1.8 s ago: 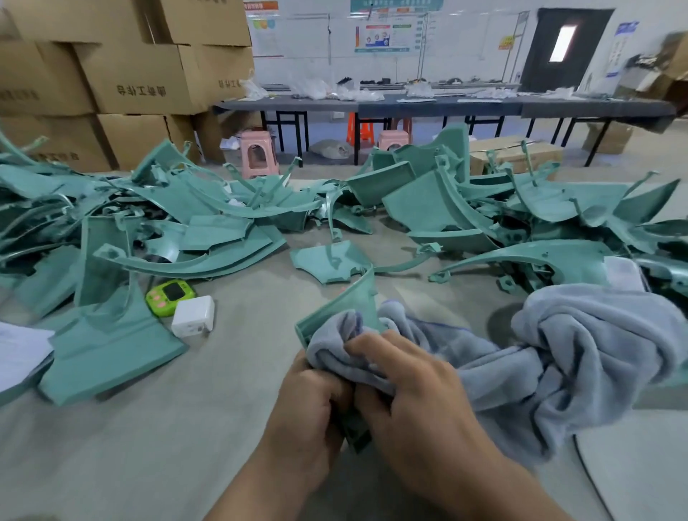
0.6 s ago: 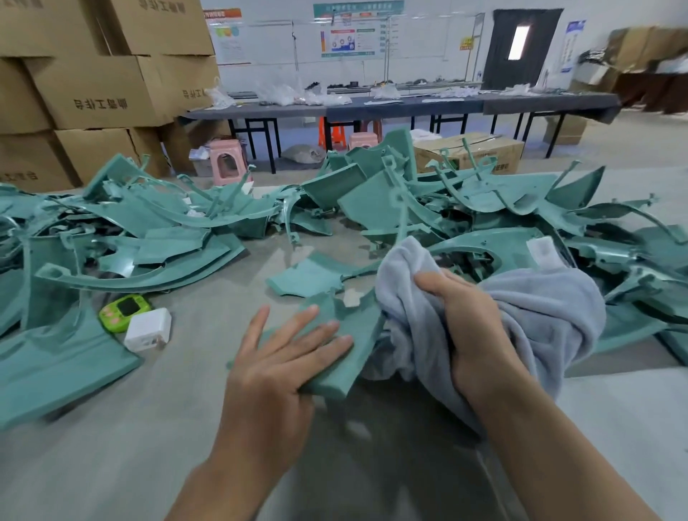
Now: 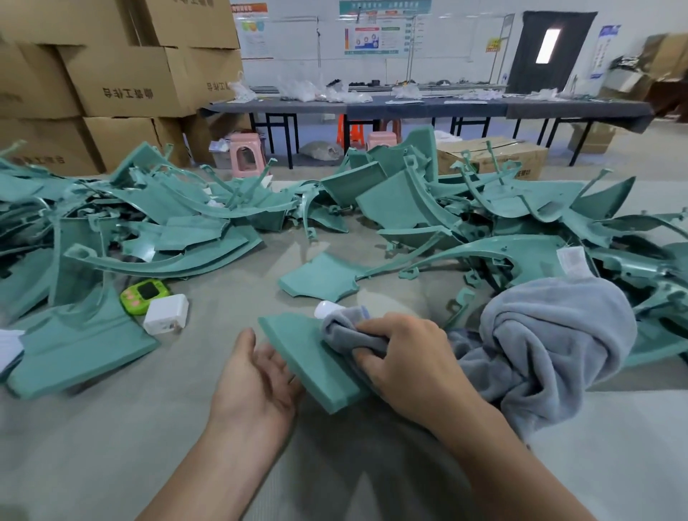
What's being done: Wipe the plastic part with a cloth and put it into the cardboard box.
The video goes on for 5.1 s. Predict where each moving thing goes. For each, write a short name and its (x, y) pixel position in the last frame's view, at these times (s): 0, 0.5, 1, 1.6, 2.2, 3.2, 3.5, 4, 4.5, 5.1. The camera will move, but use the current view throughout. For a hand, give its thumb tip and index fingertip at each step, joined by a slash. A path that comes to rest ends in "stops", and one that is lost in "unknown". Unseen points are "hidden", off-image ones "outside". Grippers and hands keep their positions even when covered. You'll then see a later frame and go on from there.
green plastic part with long arm: (312, 360) (305, 366) (306, 351) (305, 339) (299, 338) (279, 345) (277, 349) (273, 337) (233, 335) (371, 353)
grey-blue cloth: (537, 349) (523, 354) (524, 361) (525, 358) (543, 352) (481, 353) (445, 359) (473, 340) (498, 323) (553, 342)
left hand: (265, 326)/(310, 326) (276, 316)/(325, 318) (277, 312)/(326, 315) (267, 309)/(315, 316) (247, 306)/(287, 307) (232, 309)/(258, 316) (235, 303)/(255, 320) (226, 306)/(256, 310) (178, 327)/(204, 320) (353, 385)/(335, 317)
right hand: (356, 343)/(364, 347) (312, 345)/(299, 331) (332, 342)/(323, 331) (335, 338)/(330, 324) (365, 343)/(361, 345) (352, 354)/(343, 336) (346, 376)/(329, 351) unknown

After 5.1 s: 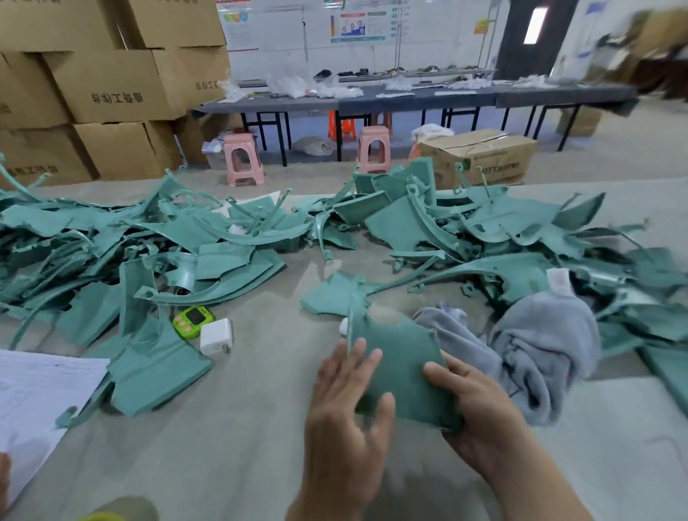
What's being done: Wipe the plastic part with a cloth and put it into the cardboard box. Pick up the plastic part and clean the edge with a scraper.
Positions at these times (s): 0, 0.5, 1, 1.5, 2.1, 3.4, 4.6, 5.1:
green plastic part with long arm: (403, 371) (504, 360) outside hidden hidden hidden hidden hidden
green plastic part with long arm: (337, 293) (337, 293) (337, 293) (337, 293) (337, 293) (337, 293) (380, 320) (363, 316)
left hand: (390, 392)/(372, 342) (482, 395)/(489, 342) outside unknown
right hand: (421, 368)/(401, 352) (483, 406)/(481, 357) outside unknown

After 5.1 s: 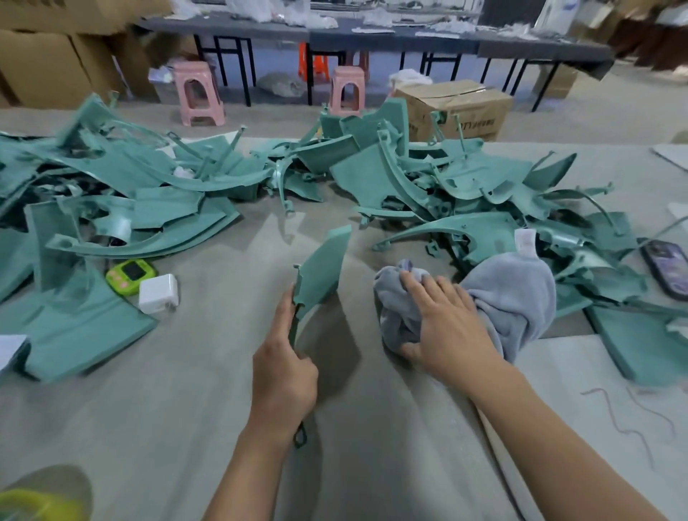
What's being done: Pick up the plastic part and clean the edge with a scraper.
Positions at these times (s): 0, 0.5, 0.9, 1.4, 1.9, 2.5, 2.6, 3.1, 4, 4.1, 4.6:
grey-blue cloth: (484, 301) (524, 285) (534, 303) (530, 303) (525, 310) stops
green plastic part with long arm: (320, 274) (322, 287) (317, 283) (316, 284) (317, 284) (317, 282) (318, 284) (339, 290) (331, 290) (333, 293) (342, 295)
yellow-handled scraper: hidden (442, 319) (442, 319) (442, 319) (436, 310) (431, 316) (433, 316) (446, 307) (397, 278) (401, 280) (407, 276)
left hand: (296, 362)/(286, 285) (312, 348)/(305, 301) (305, 327)/(311, 315) (303, 329)/(310, 318) (304, 327)/(313, 321) (305, 320)/(298, 335) (308, 314)/(303, 328) (310, 316)/(328, 308) (299, 326)/(328, 288) (300, 327)/(328, 288) (309, 320)/(336, 286)
right hand: (402, 337)/(403, 274) (552, 278)/(548, 256) (480, 304)/(481, 288) (454, 316)/(456, 293) (456, 325)/(451, 331) (454, 317)/(449, 323) (457, 318)/(453, 320) (474, 327)/(457, 314) (404, 286)/(402, 303) (408, 287)/(407, 303) (413, 284)/(407, 293)

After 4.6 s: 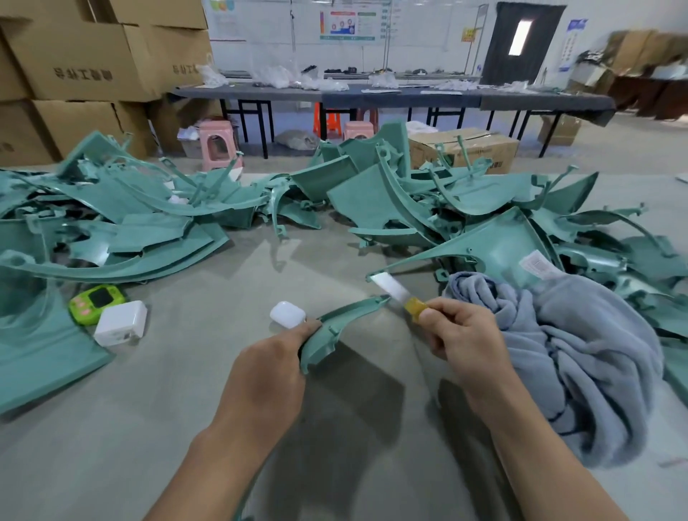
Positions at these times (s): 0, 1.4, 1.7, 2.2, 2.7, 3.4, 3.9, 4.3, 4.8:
green plastic part with long arm: (333, 327) (326, 324) (339, 334) (330, 337) (333, 344) (293, 313) (280, 322) (284, 318) (301, 323)
yellow-handled scraper: (411, 303) (406, 317) (403, 302) (390, 311) (405, 303) (375, 304) (317, 383) (315, 380) (376, 300)
left hand: (290, 356)/(325, 313) (321, 348)/(335, 335) (340, 371)/(347, 352) (331, 373)/(340, 352) (324, 376)/(345, 358) (295, 329)/(302, 320) (266, 319)/(284, 313) (282, 328)/(292, 332) (292, 336)/(284, 348)
right hand: (419, 314)/(411, 324) (406, 331)/(412, 343) (404, 315)/(404, 324) (390, 319)/(387, 329) (411, 312)/(403, 322) (378, 311)/(375, 327) (327, 380)/(326, 396) (325, 378)/(326, 398) (381, 312)/(369, 318)

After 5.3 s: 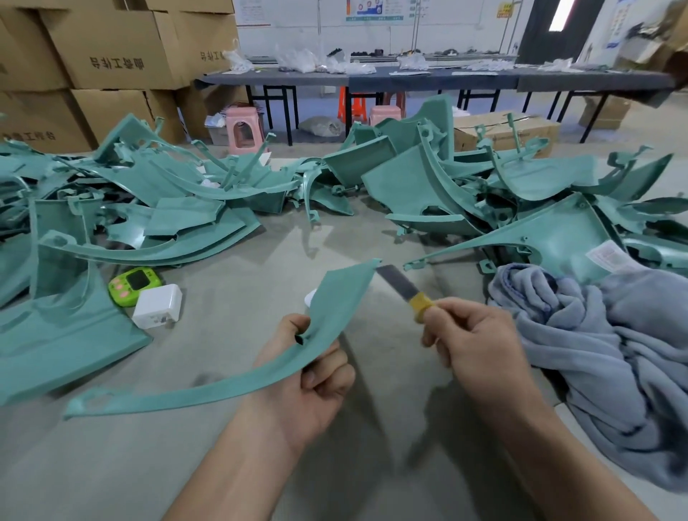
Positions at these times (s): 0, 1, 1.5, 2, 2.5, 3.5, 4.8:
green plastic part with long arm: (331, 312) (314, 272) (290, 266) (291, 280) (364, 315) (316, 326) (333, 369)
yellow-handled scraper: (416, 301) (382, 342) (377, 354) (442, 304) (479, 284) (444, 294) (429, 302)
left hand: (318, 322)/(312, 333) (314, 296)/(315, 301) (305, 296)/(306, 291) (304, 300)/(295, 286) (335, 328)/(344, 309) (294, 308)/(295, 309) (310, 341)/(325, 340)
right hand: (424, 310)/(418, 328) (368, 361)/(350, 367) (375, 378)/(352, 388) (432, 319)/(424, 328) (472, 298)/(472, 293) (446, 307)/(445, 336) (438, 311)/(438, 324)

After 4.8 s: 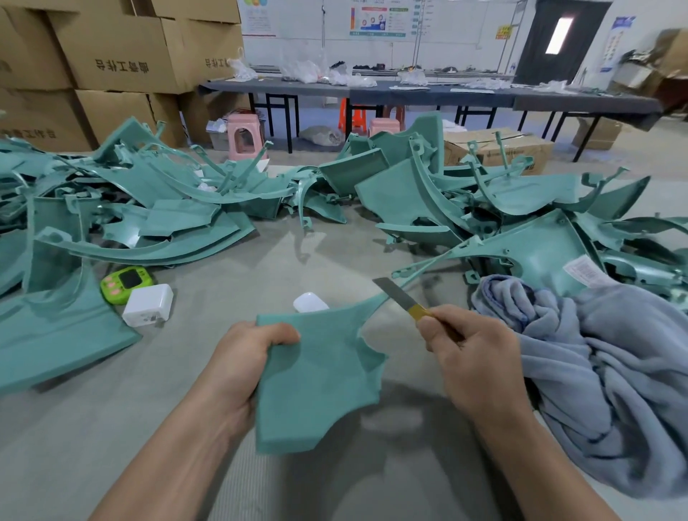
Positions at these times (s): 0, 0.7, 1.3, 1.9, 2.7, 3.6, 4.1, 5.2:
green plastic part with long arm: (317, 371) (326, 382) (330, 366) (330, 382) (324, 341) (330, 336) (329, 336) (329, 358)
yellow-handled scraper: (413, 308) (440, 301) (414, 311) (394, 340) (414, 319) (387, 333) (387, 331) (358, 330)
left hand: (297, 343)/(311, 342) (307, 349)/(321, 347) (309, 334)/(320, 333) (300, 307)/(317, 338) (285, 297)/(266, 350) (292, 300)/(276, 357) (288, 298)/(272, 352) (288, 295)/(330, 309)
right hand: (421, 318)/(420, 330) (443, 307)/(442, 325) (418, 319)/(418, 344) (401, 345)/(398, 354) (414, 329)/(409, 354) (393, 333)/(390, 368) (393, 336)/(398, 371) (362, 343)/(366, 374)

